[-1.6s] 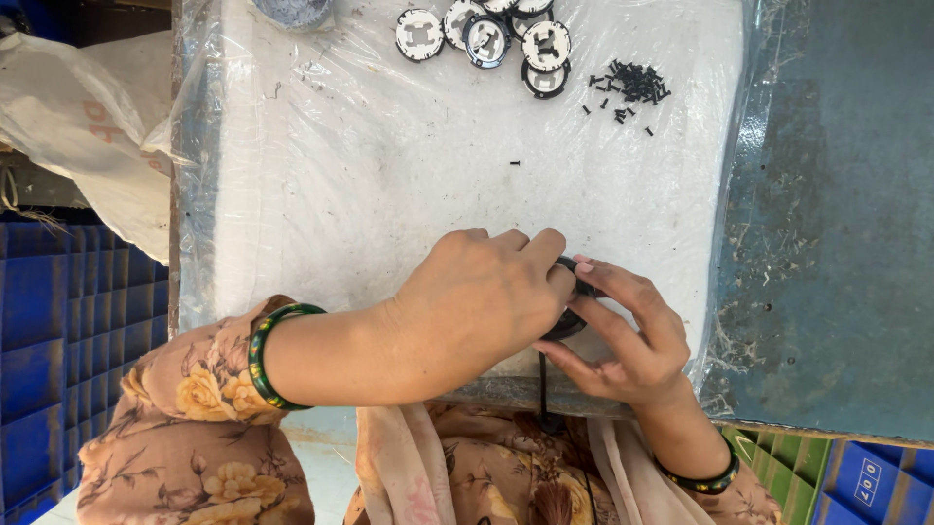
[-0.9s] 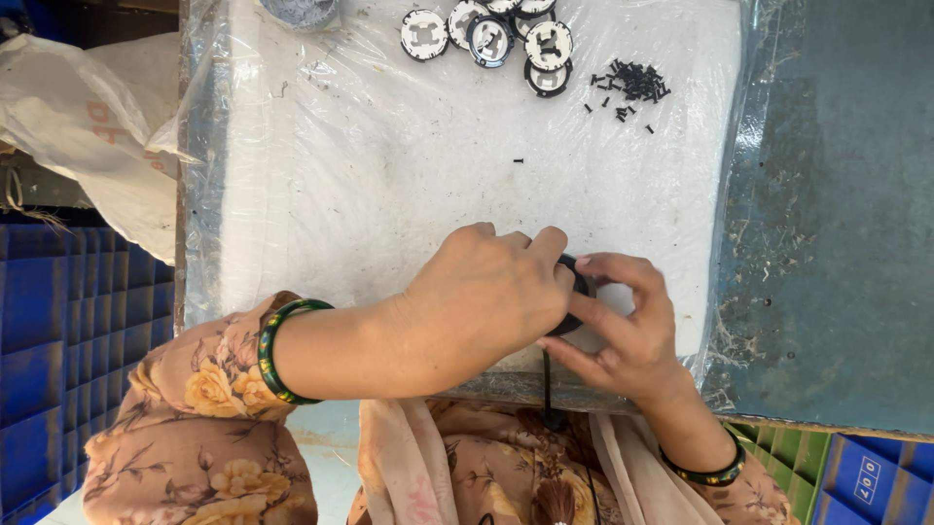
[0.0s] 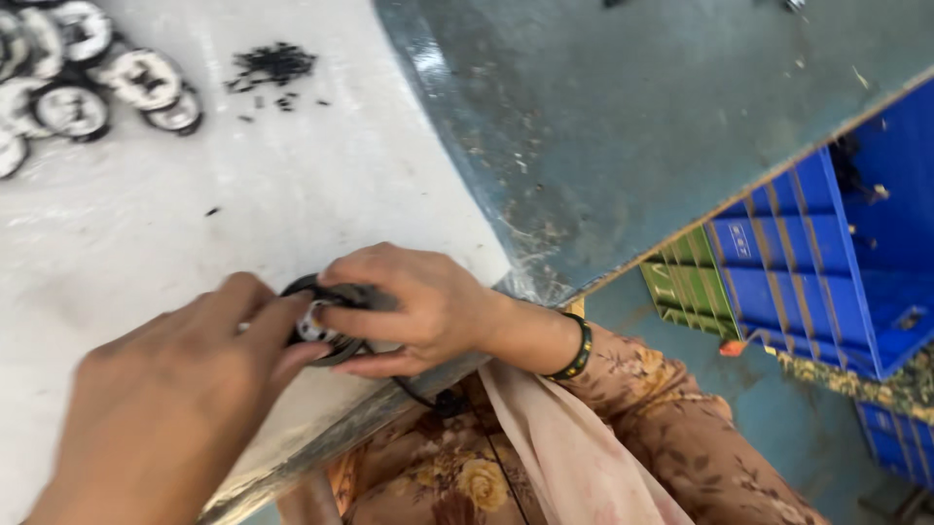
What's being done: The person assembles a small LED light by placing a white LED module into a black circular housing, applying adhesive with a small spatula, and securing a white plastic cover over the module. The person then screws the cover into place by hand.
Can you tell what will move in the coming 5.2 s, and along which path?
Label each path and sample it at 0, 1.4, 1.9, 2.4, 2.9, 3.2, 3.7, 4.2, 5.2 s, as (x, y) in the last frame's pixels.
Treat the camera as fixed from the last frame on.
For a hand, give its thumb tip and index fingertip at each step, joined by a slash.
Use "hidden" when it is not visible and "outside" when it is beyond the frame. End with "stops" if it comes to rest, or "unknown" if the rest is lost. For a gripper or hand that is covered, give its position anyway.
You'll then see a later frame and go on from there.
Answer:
black circular lamp housing: (321, 319) (362, 289) stops
white LED module with yellow center: (315, 321) (360, 290) (369, 293) (363, 292) (364, 294) (363, 293) (362, 290) (366, 290) hidden
left hand: (308, 366)/(275, 335) (317, 311)/(318, 289) (334, 326)/(335, 301) (318, 318)/(325, 289) (323, 324)/(328, 299) (316, 320)/(318, 298) (316, 326)/(338, 296) (327, 332)/(335, 323) (342, 314)/(343, 287)
right hand: (344, 360)/(332, 316) (380, 332)/(388, 270) (376, 335)/(385, 267) (381, 333)/(384, 272) (383, 332)/(379, 268) (384, 330)/(382, 266) (382, 333)/(378, 267) (380, 330)/(372, 267) (377, 329)/(384, 257)

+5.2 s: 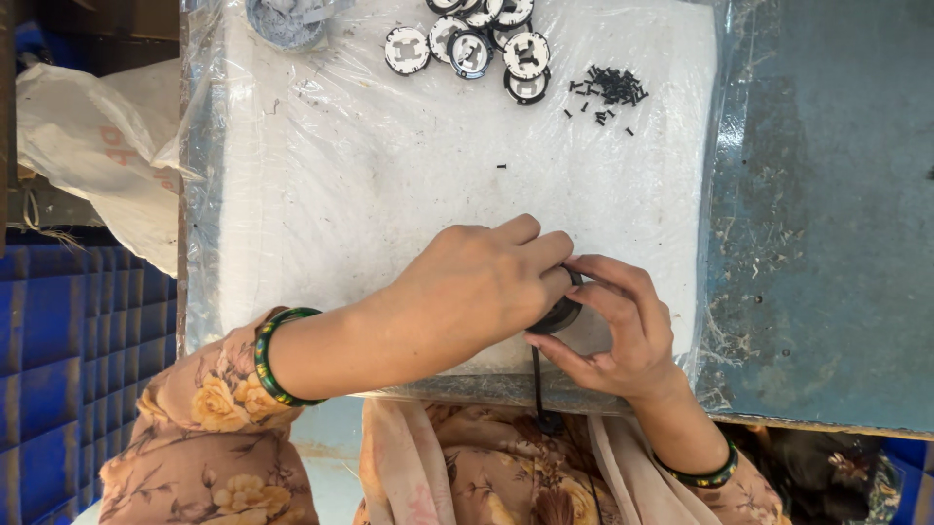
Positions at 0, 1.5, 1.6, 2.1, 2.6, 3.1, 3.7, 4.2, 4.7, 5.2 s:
left hand: (525, 305)/(540, 286) (511, 277)/(536, 269) (517, 283)/(531, 263) (513, 274)/(522, 262) (532, 285)/(544, 264) (535, 291)/(556, 269) (510, 283)/(525, 267) (506, 283)/(521, 267) (515, 278)/(527, 270) (524, 276)/(540, 259)
right hand: (526, 332)/(580, 281) (523, 329)/(574, 255) (524, 330)/(573, 254) (524, 333)/(572, 256) (526, 335)/(577, 257) (530, 338)/(585, 254) (528, 339)/(574, 253) stops

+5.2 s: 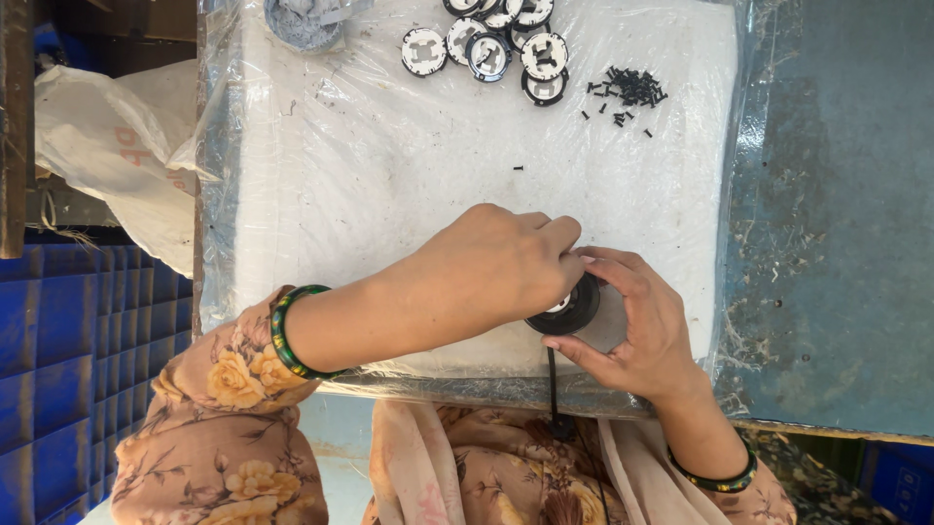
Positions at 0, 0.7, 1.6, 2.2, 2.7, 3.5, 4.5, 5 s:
left hand: (540, 280)/(556, 263) (549, 287)/(557, 268) (535, 310)/(526, 306) (533, 298)/(537, 281) (534, 304)/(545, 272) (535, 301)/(533, 289) (521, 283)/(535, 273) (537, 307)/(552, 270)
right hand: (544, 343)/(589, 258) (544, 337)/(597, 297) (540, 341)/(590, 294) (541, 343)/(588, 291) (543, 338)/(592, 289) (539, 340)/(598, 279) (541, 339)/(599, 275) (543, 335)/(577, 292)

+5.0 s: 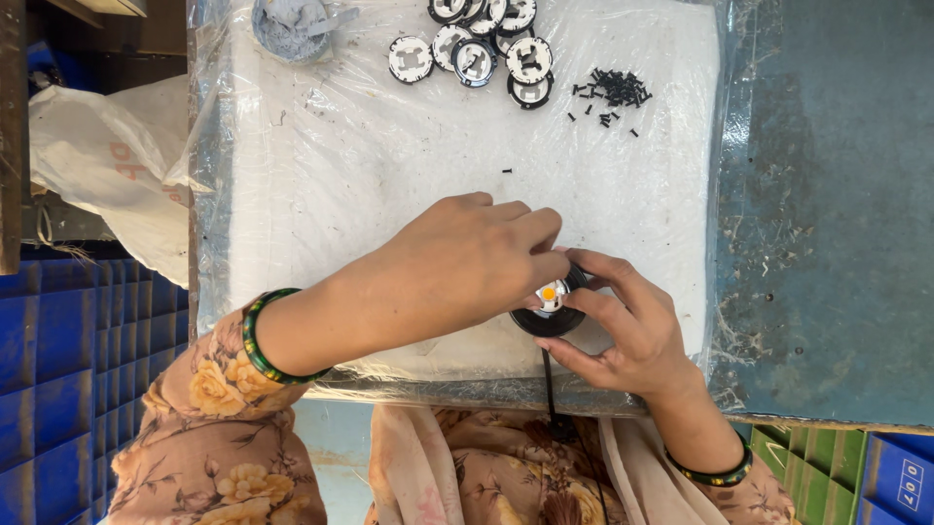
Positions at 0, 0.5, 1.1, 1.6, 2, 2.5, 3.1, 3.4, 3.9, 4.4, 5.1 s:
left hand: (531, 307)/(544, 270) (525, 319)/(544, 297) (522, 306)/(539, 304) (536, 291)/(571, 270) (538, 299)/(563, 275) (534, 310)/(551, 286) (516, 306)/(532, 292) (541, 296)/(551, 276) (544, 302)/(553, 283) (532, 300)/(548, 250) (540, 296)/(550, 271)
right hand: (539, 335)/(570, 290) (537, 340)/(586, 270) (537, 341)/(583, 270) (540, 340)/(560, 291) (544, 341)/(549, 293) (545, 343)/(557, 298) (542, 341)/(563, 300) (539, 335)/(567, 302) (542, 336)/(575, 306) (537, 331)/(567, 301) (541, 339)/(569, 315)

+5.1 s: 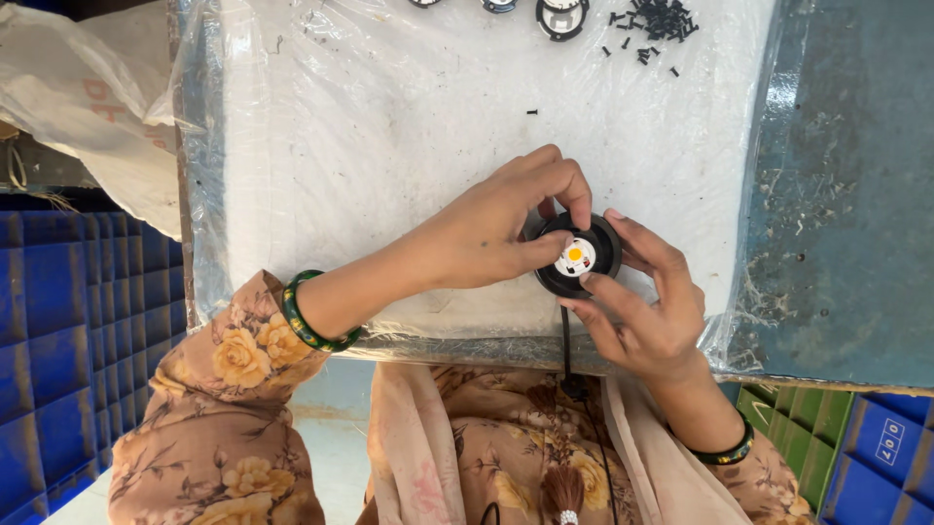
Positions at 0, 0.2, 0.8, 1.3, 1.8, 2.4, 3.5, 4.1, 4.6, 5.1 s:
left hand: (563, 249)/(575, 222) (558, 252)/(573, 235) (565, 246)/(566, 232) (576, 243)/(586, 228) (551, 300)/(570, 253) (545, 297)/(568, 251) (547, 246)/(567, 213) (557, 245)/(569, 226) (558, 245)/(575, 236) (561, 244)/(581, 227)

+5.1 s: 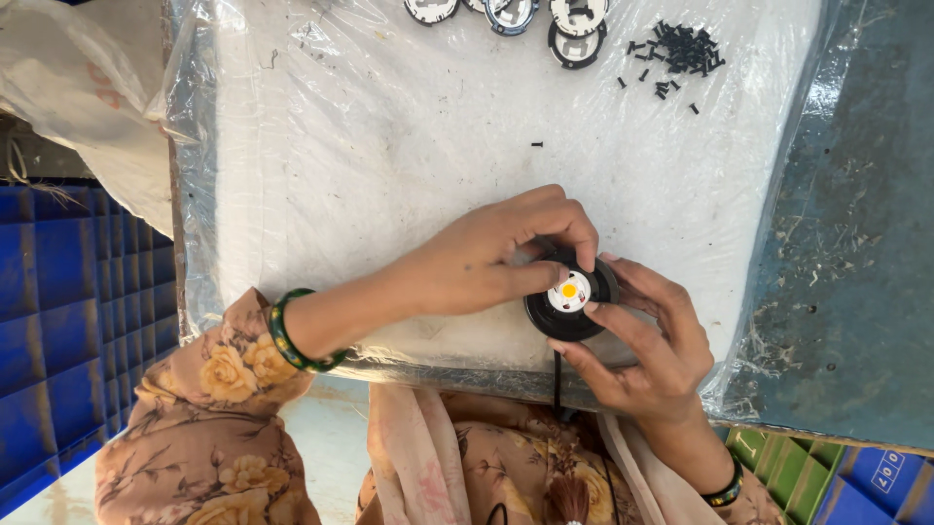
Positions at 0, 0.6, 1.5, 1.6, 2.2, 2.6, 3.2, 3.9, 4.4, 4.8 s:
left hand: (556, 281)/(578, 266) (543, 280)/(577, 258) (556, 281)/(561, 268) (558, 281)/(562, 267) (539, 321)/(563, 282) (538, 312)/(538, 290) (538, 308)/(560, 275) (539, 288)/(542, 283) (532, 294)/(541, 282) (534, 298)/(532, 281)
right hand: (552, 339)/(593, 302) (553, 336)/(593, 295) (550, 335)/(594, 301) (550, 335)/(593, 301) (555, 340)/(632, 299) (554, 341)/(631, 296) (551, 337)/(621, 296) (547, 340)/(610, 298) (546, 337)/(568, 295) (544, 341)/(576, 292)

